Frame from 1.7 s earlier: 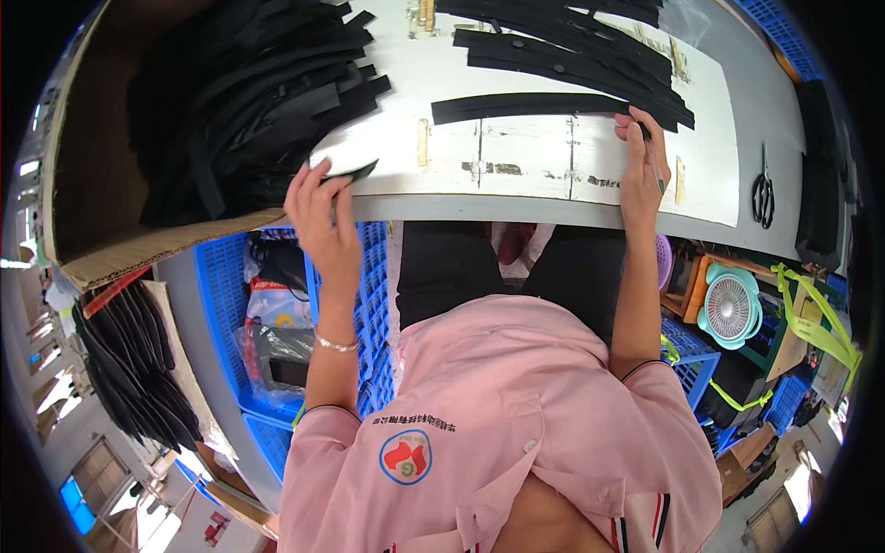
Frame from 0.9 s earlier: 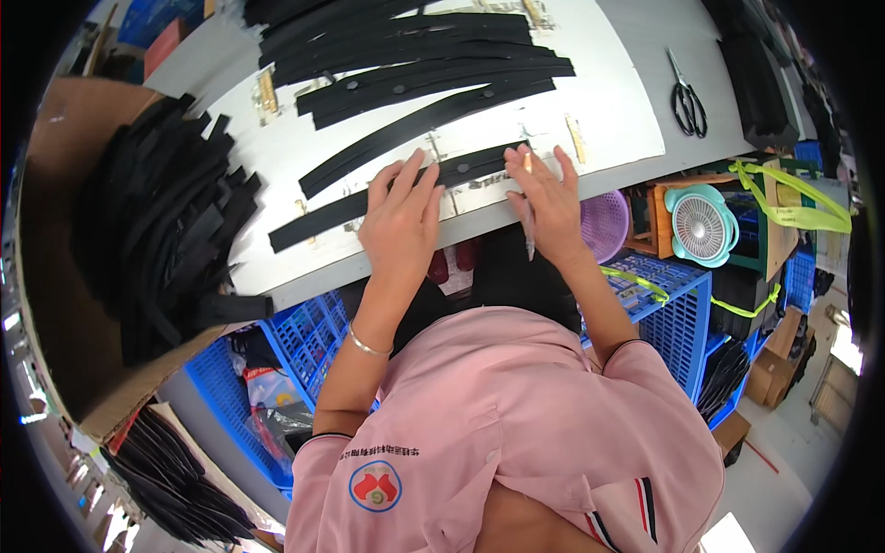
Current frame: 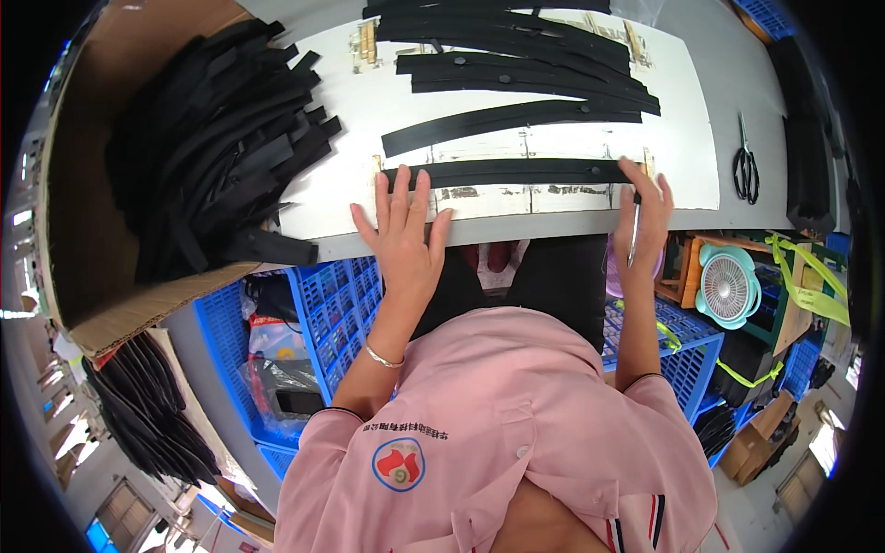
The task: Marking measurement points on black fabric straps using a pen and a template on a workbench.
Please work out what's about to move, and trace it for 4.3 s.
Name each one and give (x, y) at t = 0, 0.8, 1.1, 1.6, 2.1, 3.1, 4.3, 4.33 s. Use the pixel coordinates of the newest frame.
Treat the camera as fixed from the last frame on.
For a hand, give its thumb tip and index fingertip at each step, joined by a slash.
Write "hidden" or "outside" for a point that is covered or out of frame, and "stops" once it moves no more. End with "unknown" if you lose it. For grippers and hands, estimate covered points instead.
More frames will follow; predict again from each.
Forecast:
clear marking pen: (633, 228) (483, 157) (474, 156) (529, 145) (571, 121) (557, 116) (639, 156) (637, 156)
black fabric zipper strap: (509, 171) (511, 173) (522, 168) (516, 170) (512, 159) (517, 159) (529, 173) (529, 172)
left hand: (444, 214)/(423, 175) (455, 210)/(430, 175) (450, 206)/(427, 171) (454, 204)/(429, 172) (445, 191)/(423, 160) (511, 164)/(510, 157) (576, 179)/(582, 169) (584, 177)/(589, 169)
right hand: (620, 187)/(621, 165) (444, 160)/(446, 152) (438, 169)/(440, 164) (491, 149)/(487, 153) (536, 122)/(530, 125) (526, 131)/(523, 134) (611, 147)/(603, 151) (610, 147)/(603, 150)

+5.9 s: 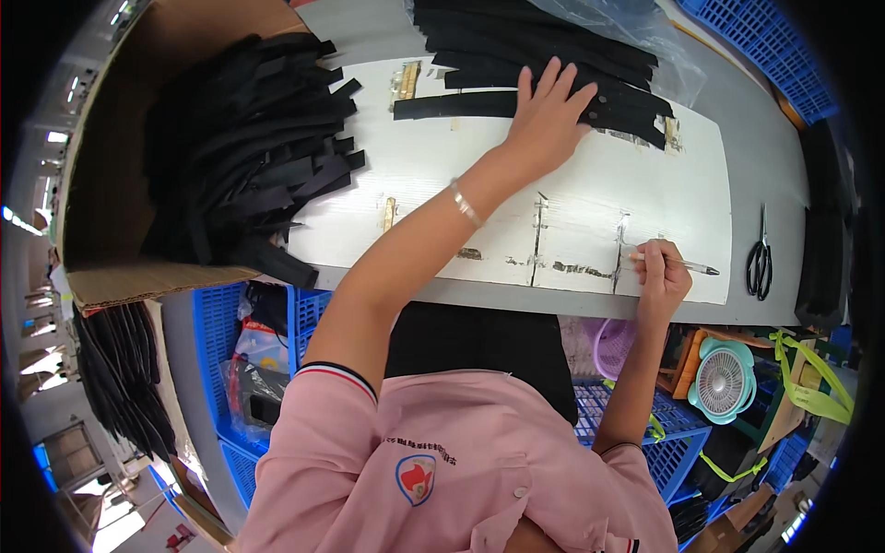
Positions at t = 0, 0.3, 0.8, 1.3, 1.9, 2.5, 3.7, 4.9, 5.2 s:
clear marking pen: (682, 264) (686, 259) (685, 259) (682, 258) (562, 302) (569, 293) (638, 309) (496, 224) (497, 226)
black fabric zipper strap: hidden hidden hidden (320, 228) (417, 236) (474, 230) (523, 238) stops
black fabric zipper strap: hidden hidden (266, 219) (324, 215) (402, 186) stops
left hand: (585, 125)/(593, 89) (397, 252)/(436, 207) (294, 220)/(293, 206) (432, 190)/(433, 169) (442, 426)/(434, 416) (457, 283)/(457, 244) (446, 283)/(427, 234) unknown
right hand: (650, 244)/(641, 248) (656, 239)/(645, 240) (655, 237)/(646, 237) (648, 237)/(640, 237) (540, 267)/(536, 240) (554, 278)/(567, 249) (640, 273)/(648, 248) (456, 214)/(459, 212) (455, 230)/(460, 231)

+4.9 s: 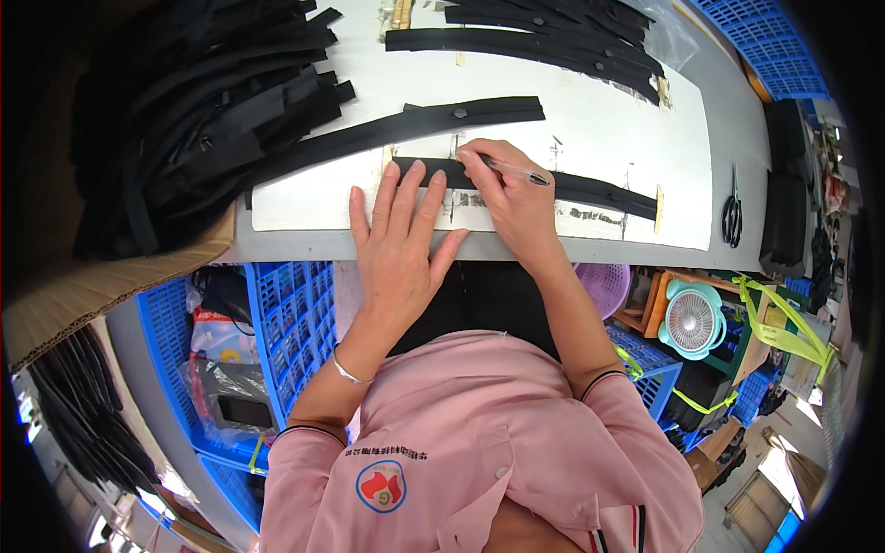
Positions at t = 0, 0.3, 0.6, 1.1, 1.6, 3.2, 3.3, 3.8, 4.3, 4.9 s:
clear marking pen: (509, 169) (507, 172) (556, 175) (593, 173) (593, 176) (652, 194) (647, 193) (631, 238) (652, 210) (639, 255)
black fabric zipper strap: (538, 183) (540, 183) (530, 182) (527, 182) (530, 181) (523, 183) (520, 181) (529, 182) (572, 87) (571, 84)
black fabric zipper strap: (387, 130) (387, 130) (387, 130) (387, 130) (387, 130) (387, 130) (387, 130) (388, 121) (488, 186) (537, 170)
right hand: (465, 159)/(464, 157) (462, 177)/(463, 177) (496, 177)/(489, 181) (561, 162)/(555, 166) (561, 162)/(556, 166) (625, 187)/(619, 197) (621, 187)/(618, 195) (607, 192)/(619, 184) (636, 176)/(649, 163) (632, 223)/(642, 207)

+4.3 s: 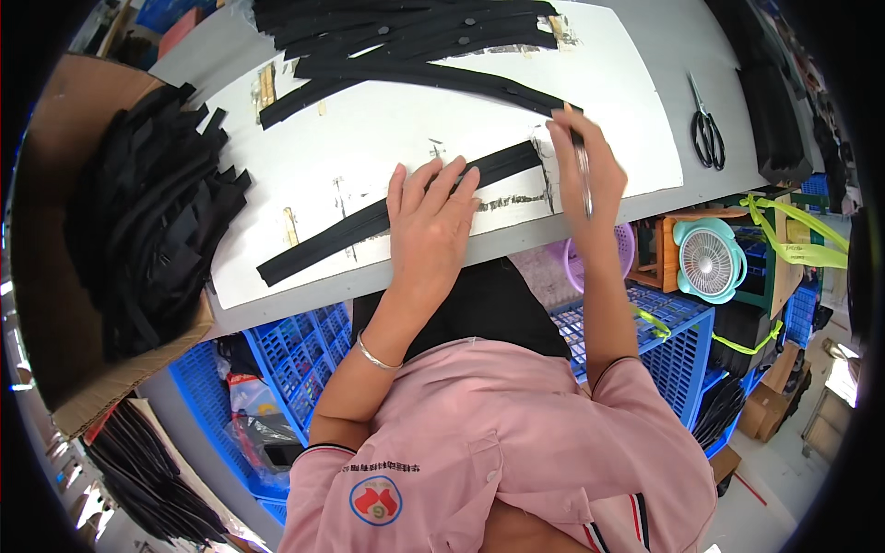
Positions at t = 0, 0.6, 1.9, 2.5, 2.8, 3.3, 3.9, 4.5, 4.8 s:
clear marking pen: (582, 166) (592, 219) (396, 177) (392, 188) (463, 164) (507, 157) (496, 163) (491, 166) (602, 134)
black fabric zipper strap: (394, 210) (435, 176) hidden (432, 193) (429, 193) (432, 193) (432, 194) (440, 188) (442, 189)
left hand: (472, 202)/(475, 177) (388, 244)/(341, 202) unknown
right hand: (550, 136)/(559, 116) (574, 187)/(578, 165) (355, 193)/(363, 194) (359, 213)/(365, 212) (413, 181)/(419, 186) (458, 160)/(462, 165) (450, 163)/(459, 168) (452, 182)/(458, 188) (556, 134)/(548, 139)

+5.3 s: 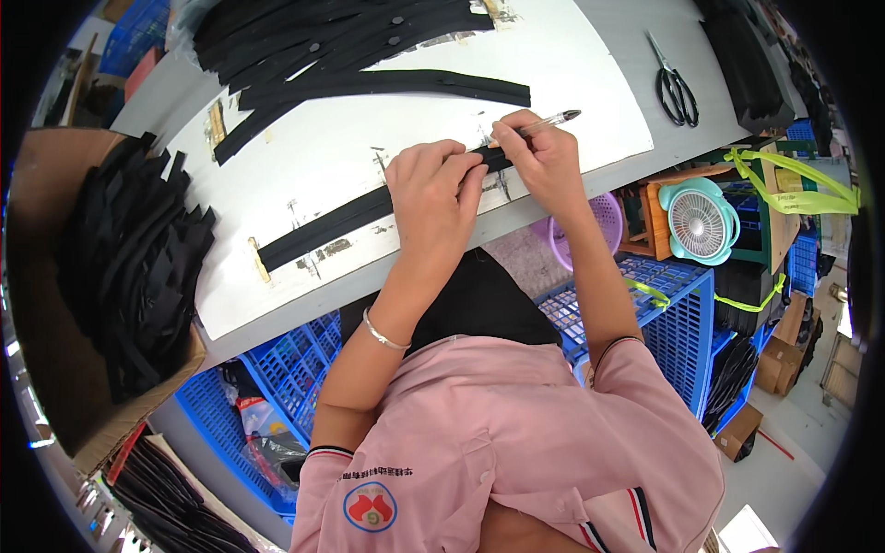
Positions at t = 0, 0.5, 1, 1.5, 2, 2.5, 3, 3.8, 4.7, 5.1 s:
clear marking pen: (542, 124) (540, 130) (576, 131) (585, 123) (574, 122) (569, 122) (469, 232) (584, 191) (347, 189) (351, 194)
black fabric zipper strap: (391, 200) (391, 196) (391, 194) (364, 109) (356, 111) stops
black fabric zipper strap: hidden hidden hidden hidden (167, 271) (228, 260) (301, 239) (395, 195) (383, 204) (386, 203)
left hand: (479, 172)/(475, 161) (480, 171)/(477, 160) (483, 191)/(477, 149) (426, 125)/(407, 86) (204, 265)/(188, 255) (304, 198)/(299, 188) (411, 230)/(387, 186) (349, 275)/(304, 240) (355, 271)/(308, 235) (356, 271)/(308, 236)
right hand: (494, 128)/(494, 132) (498, 140)/(505, 151) (527, 138)/(522, 150) (536, 116)/(527, 122) (527, 121)/(521, 125) (518, 121)/(514, 125) (438, 200)/(432, 169) (557, 156)/(549, 135) (313, 215)/(320, 206) (321, 228)/(328, 224)

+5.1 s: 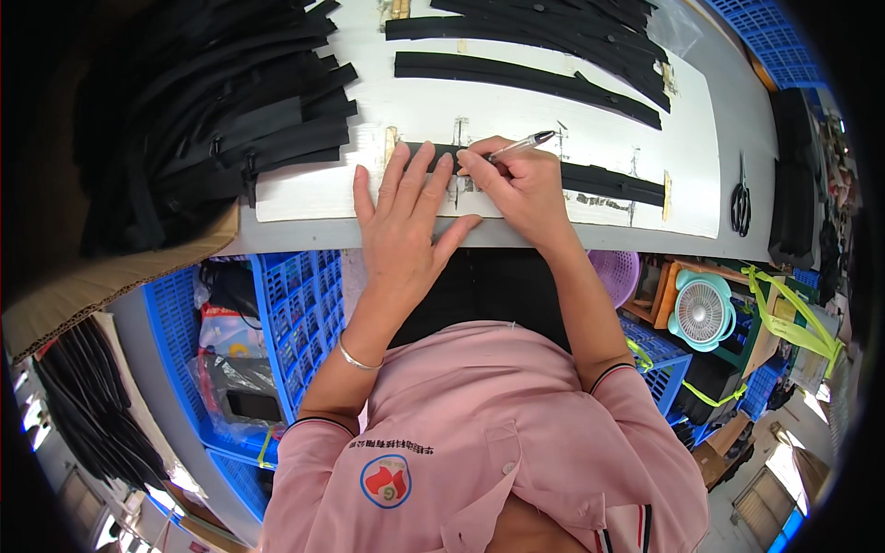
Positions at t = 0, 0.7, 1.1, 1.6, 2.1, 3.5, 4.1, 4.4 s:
clear marking pen: (512, 147) (612, 163) (601, 162) (595, 165) (686, 189) stops
black fabric zipper strap: (542, 173) (535, 170) (537, 170) (539, 172) (535, 170) (531, 173) (545, 96) (545, 96)
left hand: (469, 219)/(446, 161) (464, 222)/(444, 162) (549, 232)/(546, 177) (545, 226)/(544, 178) (532, 222)/(535, 177) (595, 217)/(609, 180) (483, 148)/(503, 108) (303, 155)/(303, 134)
right hand: (464, 160)/(465, 161) (575, 152)/(570, 154) (565, 152)/(562, 152) (562, 162)/(559, 167) (649, 170)/(637, 170) (644, 182)/(635, 188) (655, 178)/(645, 178) (651, 178)/(642, 177)

